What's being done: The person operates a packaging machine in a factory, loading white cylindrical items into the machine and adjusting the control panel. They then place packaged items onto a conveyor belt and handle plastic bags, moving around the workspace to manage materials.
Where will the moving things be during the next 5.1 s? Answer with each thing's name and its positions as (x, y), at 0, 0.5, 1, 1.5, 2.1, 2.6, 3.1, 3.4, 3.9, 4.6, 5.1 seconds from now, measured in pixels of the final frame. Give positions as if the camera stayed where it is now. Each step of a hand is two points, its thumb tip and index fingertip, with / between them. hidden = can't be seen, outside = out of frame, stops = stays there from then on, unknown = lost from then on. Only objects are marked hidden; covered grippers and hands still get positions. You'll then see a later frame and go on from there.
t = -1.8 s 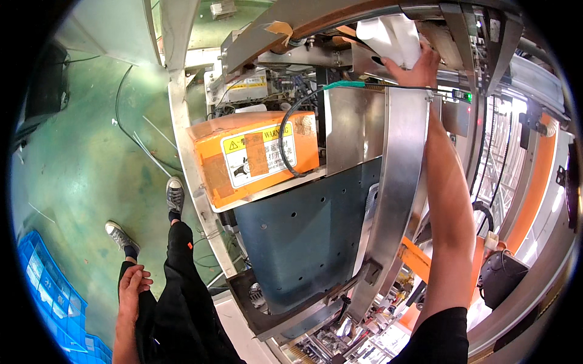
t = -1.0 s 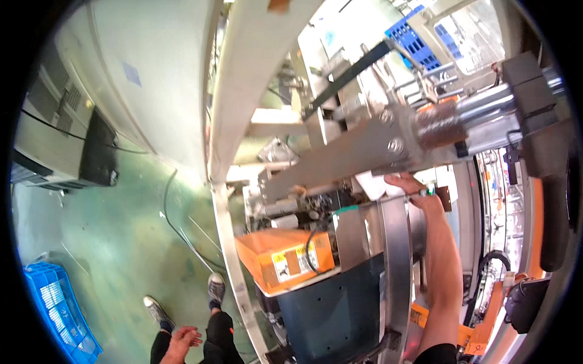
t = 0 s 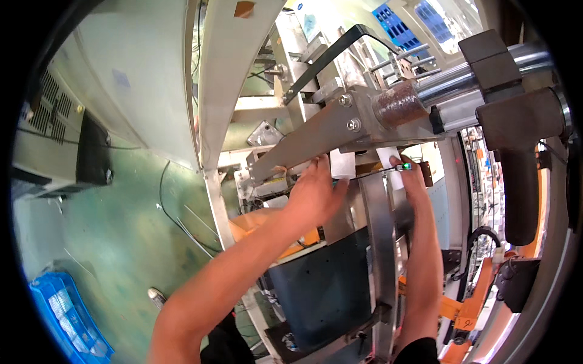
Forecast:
white paper roll: (390, 166) (413, 220) (250, 262) (288, 273) (254, 325) (255, 315) (253, 323) (242, 329) (236, 339) (247, 318) (248, 326)
white paper roll: (343, 164) (348, 156) (275, 316) (290, 318) (235, 338) (240, 320) (239, 331) (227, 339) (218, 351) (226, 331) (226, 340)
plastic-wrapped pack of white rolls: hidden hidden hidden hidden hidden hidden (358, 126) (358, 126) (358, 126) (374, 151) (391, 175)
empty printed plastic bag: hidden hidden hidden hidden (371, 126) (369, 121) (370, 155) (364, 165) (390, 250) stops
left hand: (343, 182)/(325, 162) (348, 175)/(323, 165) (241, 329)/(252, 286) (272, 338)/(276, 295) outside/(241, 330) (237, 351)/(246, 325) (235, 355)/(244, 330) (225, 363)/(233, 336) outside/(224, 341) (222, 357)/(230, 323) outside/(232, 330)
right hand: (393, 160)/(395, 157) (417, 226)/(416, 217) (271, 315)/(282, 293) (290, 331)/(301, 282) (375, 140)/(380, 127) (371, 129)/(385, 124) (386, 167)/(379, 164) (391, 208)/(391, 198) (418, 234)/(422, 226) (364, 145)/(370, 130) (398, 183)/(419, 158)

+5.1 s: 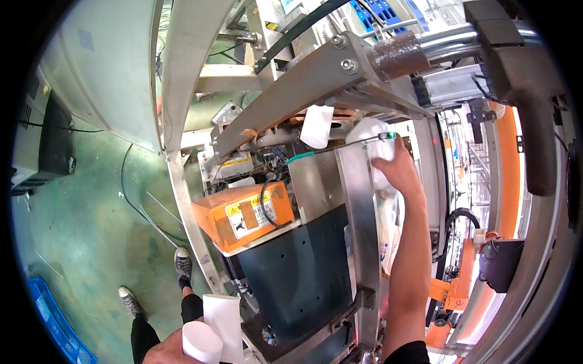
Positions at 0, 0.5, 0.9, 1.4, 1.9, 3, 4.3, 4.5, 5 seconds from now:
white paper roll: (317, 126) (317, 126) (317, 126) (306, 136) (295, 146) hidden hidden hidden hidden
plastic-wrapped pack of white rolls: (372, 150) outside hidden hidden hidden hidden hidden hidden hidden
empty printed plastic bag: (388, 232) hidden hidden hidden hidden hidden hidden hidden (378, 305)
left hand: outside/(205, 329) (196, 333)/(205, 313) unknown
right hand: (378, 160)/(398, 137) outside unknown

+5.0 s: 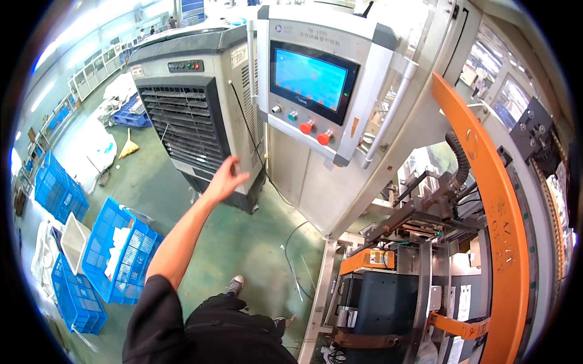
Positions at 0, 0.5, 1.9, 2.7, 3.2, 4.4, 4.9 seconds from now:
empty printed plastic bag: (426, 351) hidden (238, 338) (228, 333) (237, 336) (229, 334) (224, 332)
left hand: (246, 178)/(239, 160) (289, 72)/(261, 58) (289, 122)/(296, 128) (285, 119)/(293, 122) (288, 127)/(294, 128) (287, 118)/(293, 124) (290, 210)/(292, 216)
right hand: (420, 341)/(433, 339) (307, 302)/(323, 306) (228, 332)/(222, 337) (222, 329)/(217, 334) (221, 335)/(217, 340) (223, 331)/(220, 335) (228, 330)/(227, 337)

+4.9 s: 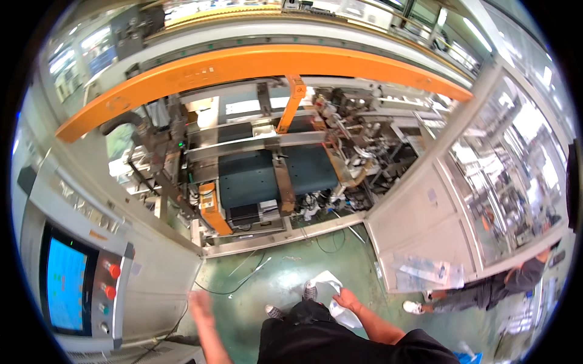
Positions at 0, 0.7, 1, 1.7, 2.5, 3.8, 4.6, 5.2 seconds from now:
empty printed plastic bag: (337, 298) (323, 297) (354, 313) (411, 275) (444, 274) (435, 295) (448, 276) (445, 276)
left hand: (190, 295)/(196, 292) (310, 272)/(318, 259) (363, 306)/(369, 312) (420, 274)/(419, 268) (430, 285)/(431, 273) (431, 289)/(432, 278) (448, 267)/(445, 266) (444, 267)/(443, 266)
right hand: (333, 296)/(339, 294) (354, 314)/(359, 317) (376, 325)/(379, 326) (420, 310)/(442, 286) (453, 282)/(445, 280) (439, 299)/(436, 296) (453, 282)/(450, 287) (448, 285)/(446, 288)

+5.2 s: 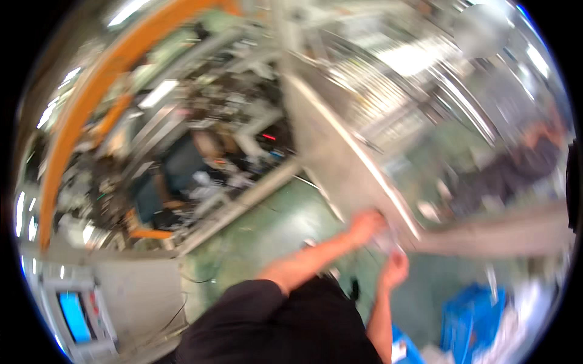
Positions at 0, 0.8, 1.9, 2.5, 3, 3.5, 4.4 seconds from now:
empty printed plastic bag: (386, 239) (380, 239) (344, 270) (305, 292) (265, 298) (243, 302) (172, 290)
stack of flat printed plastic bags: (386, 239) (380, 239) (342, 274) (300, 297) (258, 302) (234, 306) (169, 293)
left hand: (380, 227)/(379, 224) (381, 232)/(378, 219) (339, 265)/(340, 260) (302, 295)/(304, 286) (263, 299)/(266, 294) (245, 308)/(248, 303) (208, 302)/(212, 282)
right hand: (394, 251)/(394, 255) (385, 250)/(389, 251) (361, 269)/(363, 265) (312, 286)/(312, 282) (260, 301)/(269, 295) (253, 307)/(254, 303) (129, 321)/(141, 316)

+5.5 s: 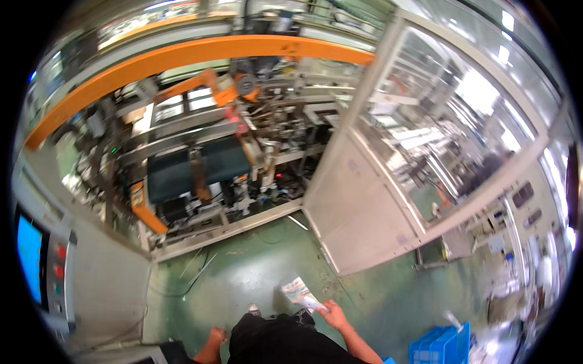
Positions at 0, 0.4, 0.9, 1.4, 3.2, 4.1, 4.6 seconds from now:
empty printed plastic bag: (302, 295) (326, 325) (327, 326) (324, 323) (394, 325) (475, 263) (478, 194)
stack of flat printed plastic bags: (302, 295) (326, 325) (327, 326) (324, 323) (394, 325) (475, 263) (478, 194)
left hand: (225, 335)/(222, 335) (233, 300)/(235, 299) (234, 315)/(234, 314) (237, 314)/(237, 313) (312, 299)/(311, 303) (440, 253)/(438, 253) (431, 208)/(429, 209)
right hand: (318, 310)/(321, 307) (331, 328)/(334, 326) (334, 335)/(337, 335) (333, 327)/(336, 327) (398, 332)/(397, 332) (479, 265)/(478, 268) (483, 198)/(481, 198)

